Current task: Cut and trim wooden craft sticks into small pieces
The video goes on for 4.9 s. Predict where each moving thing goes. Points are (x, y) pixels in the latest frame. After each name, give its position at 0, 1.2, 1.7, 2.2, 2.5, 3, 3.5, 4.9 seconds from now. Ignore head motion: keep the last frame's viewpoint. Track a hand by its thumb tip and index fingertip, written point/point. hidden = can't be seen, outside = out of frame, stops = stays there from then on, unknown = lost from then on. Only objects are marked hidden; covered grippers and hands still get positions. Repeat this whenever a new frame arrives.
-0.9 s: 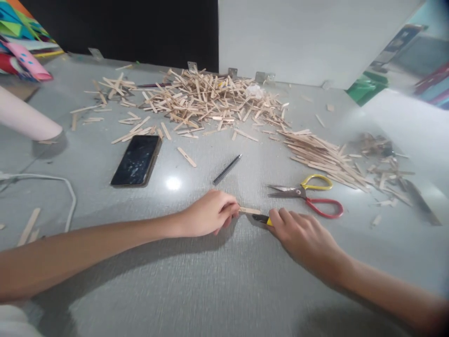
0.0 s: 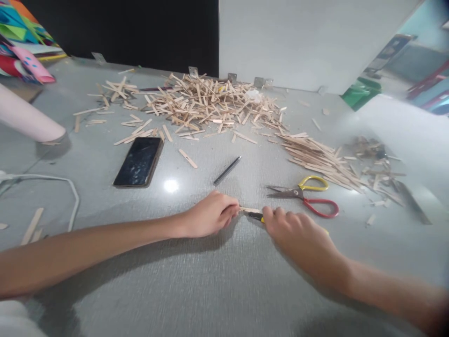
wooden craft stick: (244, 210) (243, 207) (242, 205) (243, 204) (242, 205) (240, 203) (241, 201) (236, 188)
yellow and black utility knife: (265, 220) (274, 221) (272, 211) (267, 208) (272, 218) (271, 214) (265, 206) (275, 208)
left hand: (237, 208)/(231, 223) (238, 208)/(229, 223) (239, 209)/(230, 220) (238, 208)/(231, 221) (236, 208)/(229, 221) (236, 207)/(229, 221) (237, 206)/(228, 220) (243, 196)/(243, 198)
right hand: (284, 220)/(275, 226) (276, 212)/(272, 222) (284, 210)/(268, 206) (275, 200)/(274, 206) (279, 208)/(274, 216) (277, 210)/(272, 217) (271, 204)/(268, 211) (268, 207)/(273, 216)

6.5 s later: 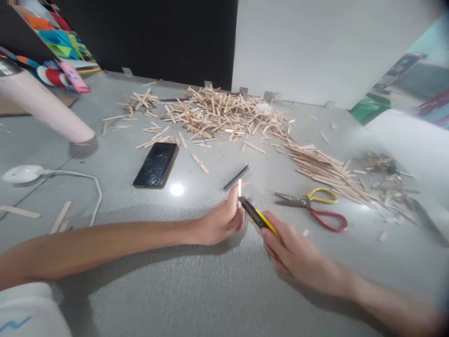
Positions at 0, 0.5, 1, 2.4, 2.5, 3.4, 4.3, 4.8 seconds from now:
wooden craft stick: (239, 194) (240, 194) (244, 200) (238, 213) (252, 215) (266, 202) (274, 192) (278, 222)
yellow and black utility knife: (265, 223) (268, 227) hidden (328, 225) (373, 193) (276, 221) stops
scissors with red and yellow handles: (307, 203) (307, 203) (307, 203) (307, 203) (307, 203) hidden (288, 246) (289, 257)
left hand: (250, 210)/(248, 186) (251, 211)/(249, 188) (251, 215)/(251, 191) (260, 229)/(248, 222) (264, 226)/(255, 220) (267, 200)/(273, 199) (273, 188)/(264, 214) (280, 223)/(269, 254)

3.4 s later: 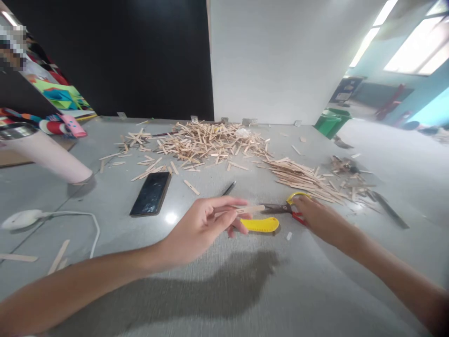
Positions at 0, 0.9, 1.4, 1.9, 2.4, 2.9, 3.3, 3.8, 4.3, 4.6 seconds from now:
wooden craft stick: (242, 211) (242, 201) (246, 222) (248, 225) (248, 225) (246, 222) (247, 223) (246, 223) (244, 212) (249, 220)
scissors with red and yellow handles: hidden (259, 239) (256, 244) (258, 247) (260, 249) (261, 248) (260, 248) (258, 247) (256, 249) (263, 247)
left hand: (241, 208)/(249, 208) (238, 198)/(239, 219) (247, 223)/(243, 248) (247, 228)/(242, 257) (247, 224)/(235, 256) (247, 222)/(234, 255) (247, 225)/(236, 255) (247, 223)/(237, 255) (245, 213)/(242, 243) (253, 226)/(244, 253)

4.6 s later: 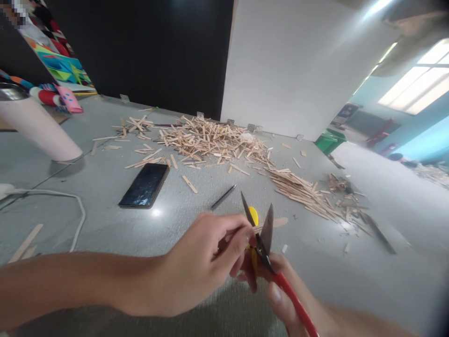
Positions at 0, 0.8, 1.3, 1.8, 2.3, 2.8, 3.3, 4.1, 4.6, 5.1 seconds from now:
wooden craft stick: (257, 228) (258, 239) (256, 237) (257, 239) (256, 238) (257, 225) (258, 236) (257, 245) (256, 244) (256, 240)
left hand: (261, 237)/(249, 265) (260, 244)/(248, 277) (258, 240)/(246, 278) (252, 243)/(235, 267) (254, 241)/(238, 270) (258, 223)/(247, 260) (261, 236)/(250, 271) (255, 248)/(245, 278) (256, 248)/(245, 286) (261, 238)/(242, 280)
right hand: (266, 296)/(245, 269) (260, 282)/(250, 278) (258, 270)/(248, 284) (258, 274)/(250, 293) (258, 274)/(252, 293) (268, 287)/(241, 275) (262, 292)/(246, 277) (255, 286)/(240, 275) unknown

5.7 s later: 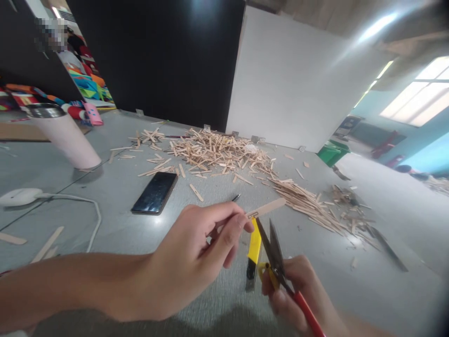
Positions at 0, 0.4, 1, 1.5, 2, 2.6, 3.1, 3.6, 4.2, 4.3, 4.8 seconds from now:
wooden craft stick: (256, 213) (254, 212) (253, 211) (244, 209) (239, 206) (238, 207) (236, 194) (237, 194) (242, 202) stops
scissors with red and yellow handles: (278, 272) (276, 269) (274, 268) (272, 266) (271, 262) (271, 259) (271, 255) (269, 255) (274, 260) stops
left hand: (249, 216)/(237, 253) (248, 217)/(233, 254) (248, 214)/(232, 253) (246, 215)/(257, 226) (241, 213)/(248, 223) (229, 215)/(236, 222) (233, 200)/(232, 212) (238, 199)/(242, 212) (247, 206)/(244, 224) (246, 209)/(241, 228) (245, 211)/(240, 229)
right hand: (275, 294)/(269, 286) (266, 289)/(276, 303) (259, 287)/(285, 304) (256, 279)/(284, 300) (263, 270)/(295, 303) (262, 264)/(292, 318) (270, 258)/(281, 307) (265, 262)/(275, 300) (264, 273)/(283, 297) (263, 273)/(294, 302) (261, 273)/(298, 303)

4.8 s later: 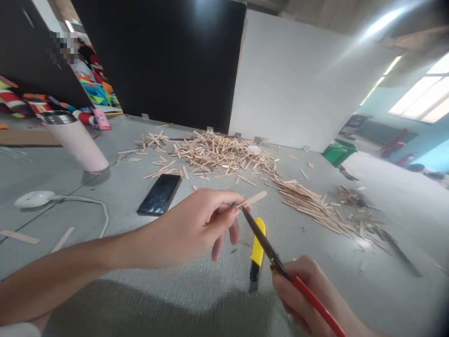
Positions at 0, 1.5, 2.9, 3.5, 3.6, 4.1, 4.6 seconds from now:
left hand: (246, 212)/(242, 230) (244, 211)/(244, 228) (245, 208)/(245, 224) (245, 209)/(248, 224) (244, 210)/(248, 223) (243, 208)/(248, 224) (240, 218)/(238, 230)
right hand: (263, 274)/(302, 306) (269, 271)/(281, 292) (271, 279)/(287, 305) (268, 272)/(295, 309) (268, 271)/(295, 308) (267, 270)/(295, 309) (272, 271)/(292, 310)

